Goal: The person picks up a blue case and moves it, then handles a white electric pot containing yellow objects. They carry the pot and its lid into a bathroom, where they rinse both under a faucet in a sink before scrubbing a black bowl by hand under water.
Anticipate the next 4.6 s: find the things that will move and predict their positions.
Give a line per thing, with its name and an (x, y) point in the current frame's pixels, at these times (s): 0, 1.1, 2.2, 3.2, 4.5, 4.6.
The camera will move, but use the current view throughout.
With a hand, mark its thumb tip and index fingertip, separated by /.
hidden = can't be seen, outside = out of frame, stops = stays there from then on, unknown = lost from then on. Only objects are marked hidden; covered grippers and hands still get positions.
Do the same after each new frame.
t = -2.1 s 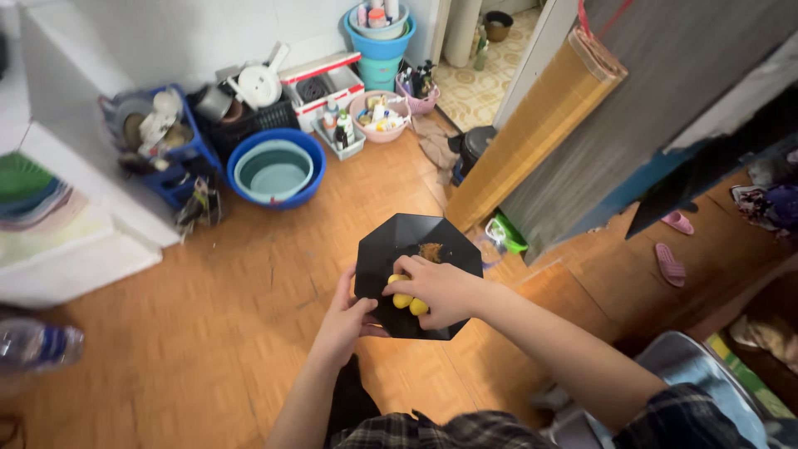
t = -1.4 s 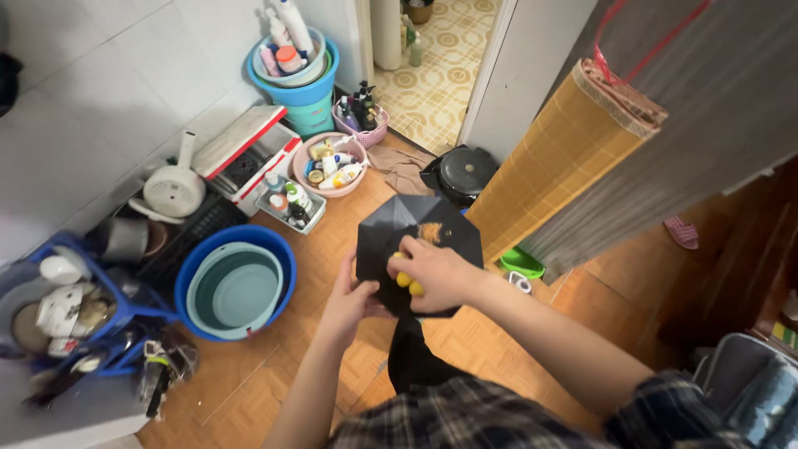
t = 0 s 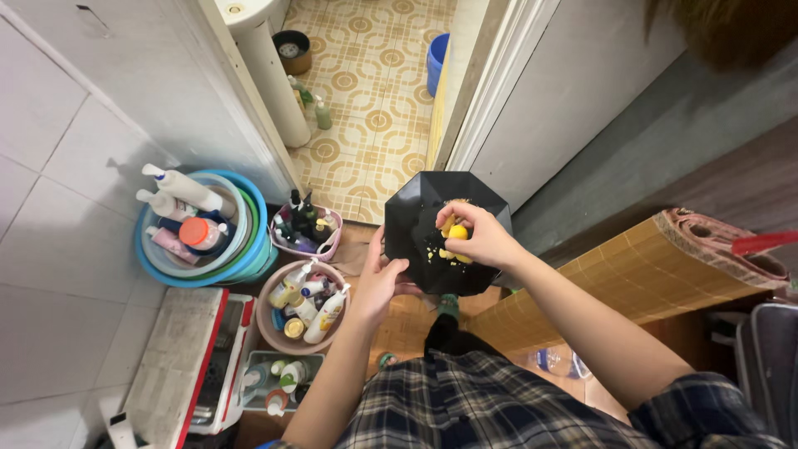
black octagonal plate: (446, 233) (437, 224) (383, 245) (431, 207) (441, 190) (440, 191)
yellow fruit scraps: (455, 237) (460, 226) (483, 264) hidden hidden hidden
left hand: (404, 263)/(388, 223) (406, 252)/(388, 222) (364, 267)/(343, 246) (411, 233)/(391, 212) (428, 215)/(405, 195) (427, 216)/(404, 196)
right hand: (448, 246)/(441, 229) (453, 226)/(453, 212) (484, 251)/(481, 248) (442, 229)/(425, 215) (490, 226)/(488, 220) (491, 230)/(489, 224)

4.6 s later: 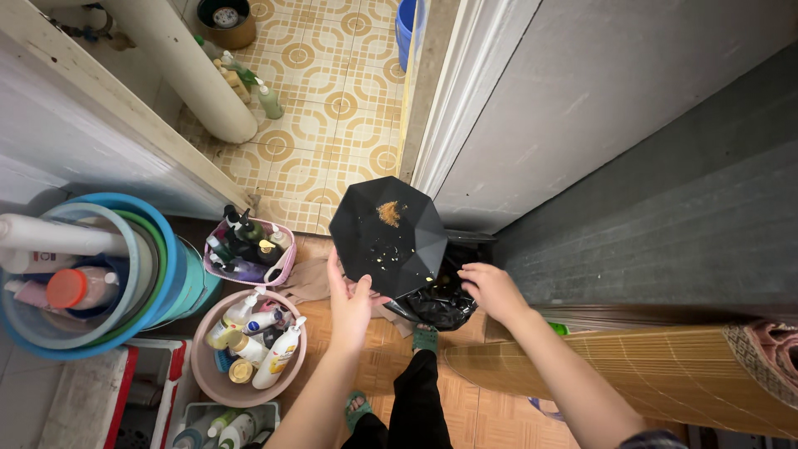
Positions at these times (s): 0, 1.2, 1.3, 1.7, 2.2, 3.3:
black octagonal plate: (388, 237) (388, 225) (382, 223) (356, 226) (267, 275) outside
left hand: (368, 277)/(336, 245) (367, 267)/(337, 232) (360, 265)/(331, 230) (332, 269)/(299, 231) (220, 337)/(186, 285) (168, 26)/outside
right hand: (466, 283)/(462, 274) (426, 277)/(428, 259) (446, 269)/(450, 262) (441, 274)/(447, 265) (385, 239)/(386, 245) outside

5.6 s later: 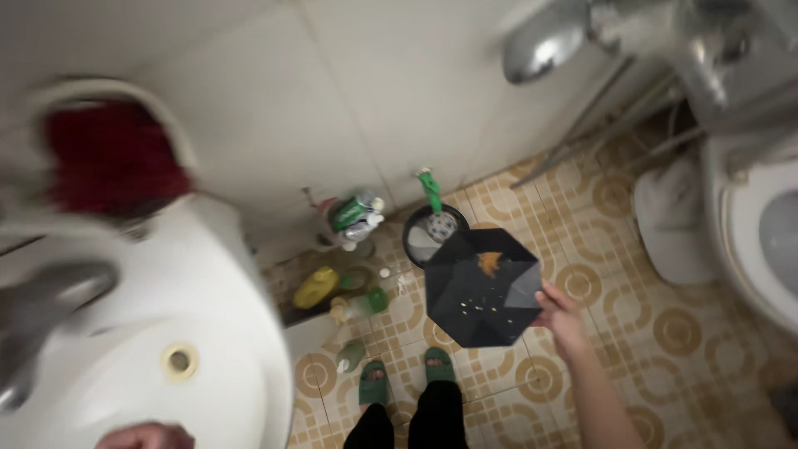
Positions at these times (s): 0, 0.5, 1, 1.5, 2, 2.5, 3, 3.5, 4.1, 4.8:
black octagonal plate: (483, 287) (337, 365) (201, 386) (234, 368) (473, 297) (455, 252) (441, 236) (443, 237) (454, 229) (451, 215)
left hand: (138, 419)/(161, 435) outside/(35, 394) outside/(79, 334) (17, 314)/(77, 361) (415, 263)/(406, 266) (435, 196)/(441, 177) (436, 172)/(431, 173) (431, 218)/(431, 214) (435, 226)/(417, 214) (430, 216)/(422, 204)
right hand: (538, 294)/(536, 282) (393, 290)/(370, 273) (251, 333)/(242, 315) (305, 332)/(298, 306) (545, 297)/(534, 274) (495, 263)/(493, 253) (471, 249)/(470, 240) (460, 261)/(464, 253) (481, 257)/(480, 250) (452, 222)/(464, 200)

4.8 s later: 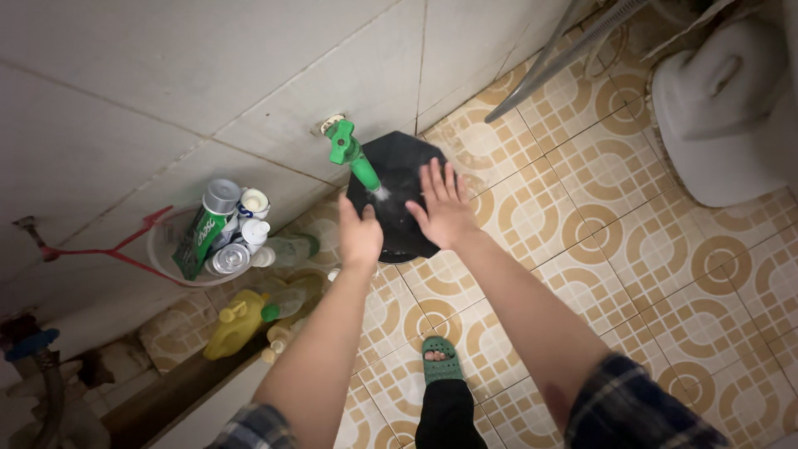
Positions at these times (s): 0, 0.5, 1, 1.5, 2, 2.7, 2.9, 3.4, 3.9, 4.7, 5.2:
black octagonal plate: (400, 195) (419, 181) (425, 184) (414, 185) (415, 192) (424, 195) (403, 208) (415, 201) (446, 212) (426, 183) (415, 200)
left hand: (367, 205)/(351, 186) (376, 194)/(356, 176) (382, 200)/(359, 176) (372, 188)/(361, 178) (394, 196)/(372, 184) (433, 214)/(396, 174) (442, 211)/(436, 169) (449, 222)/(452, 184) (408, 221)/(390, 185) (377, 180)/(375, 180) (364, 182)/(371, 182)
right hand: (404, 205)/(417, 167) (401, 214)/(410, 177) (399, 211)/(409, 173) (417, 228)/(413, 191) (452, 209)/(483, 186) (461, 213)/(463, 203) (451, 219)/(450, 211) (463, 217)/(460, 211) (474, 216)/(476, 214) (395, 207)/(402, 164) (408, 209)/(418, 166)

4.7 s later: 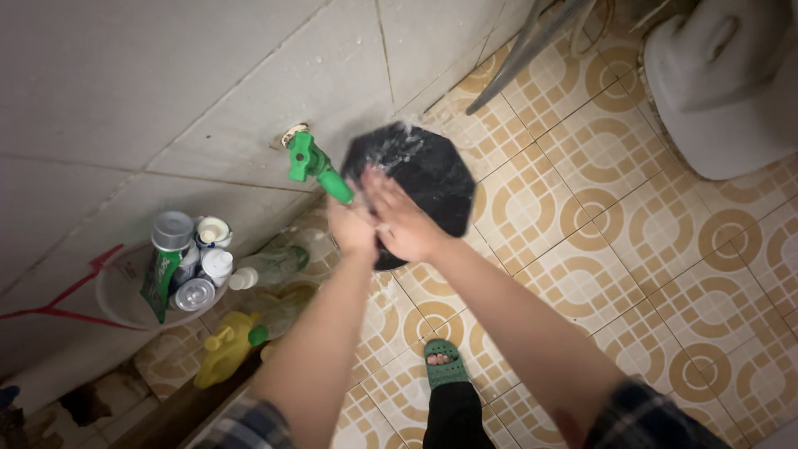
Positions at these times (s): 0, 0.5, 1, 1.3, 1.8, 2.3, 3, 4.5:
black octagonal plate: (408, 186) (397, 206) (396, 202) (401, 203) (421, 218) (412, 211) (355, 230) (433, 196)
left hand: (353, 188)/(353, 188) (338, 194)/(348, 191) (342, 193)/(349, 193) (343, 193)/(345, 194) (360, 193)/(365, 206) (389, 189)/(352, 175) (292, 198)/(282, 180) (321, 164)/(285, 142)
right hand: (374, 217)/(378, 170) (389, 217)/(395, 170) (379, 224)/(376, 181) (380, 229)/(380, 184) (386, 220)/(399, 172) (465, 178)/(468, 176) (402, 217)/(401, 210) (476, 210)/(477, 188)

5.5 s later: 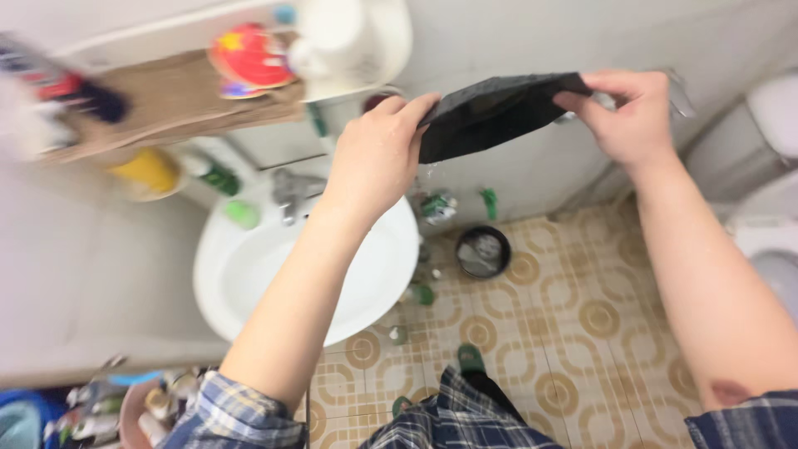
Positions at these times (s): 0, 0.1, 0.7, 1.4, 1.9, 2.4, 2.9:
black octagonal plate: (499, 115) (466, 101) (287, 242) outside outside outside outside
left hand: (419, 129)/(432, 100) (368, 127)/(383, 86) (241, 310)/(247, 287) outside outside outside outside
right hand: (564, 100)/(569, 86) (537, 82)/(542, 68) (358, 221)/(346, 218) (177, 412)/(171, 404) outside outside outside

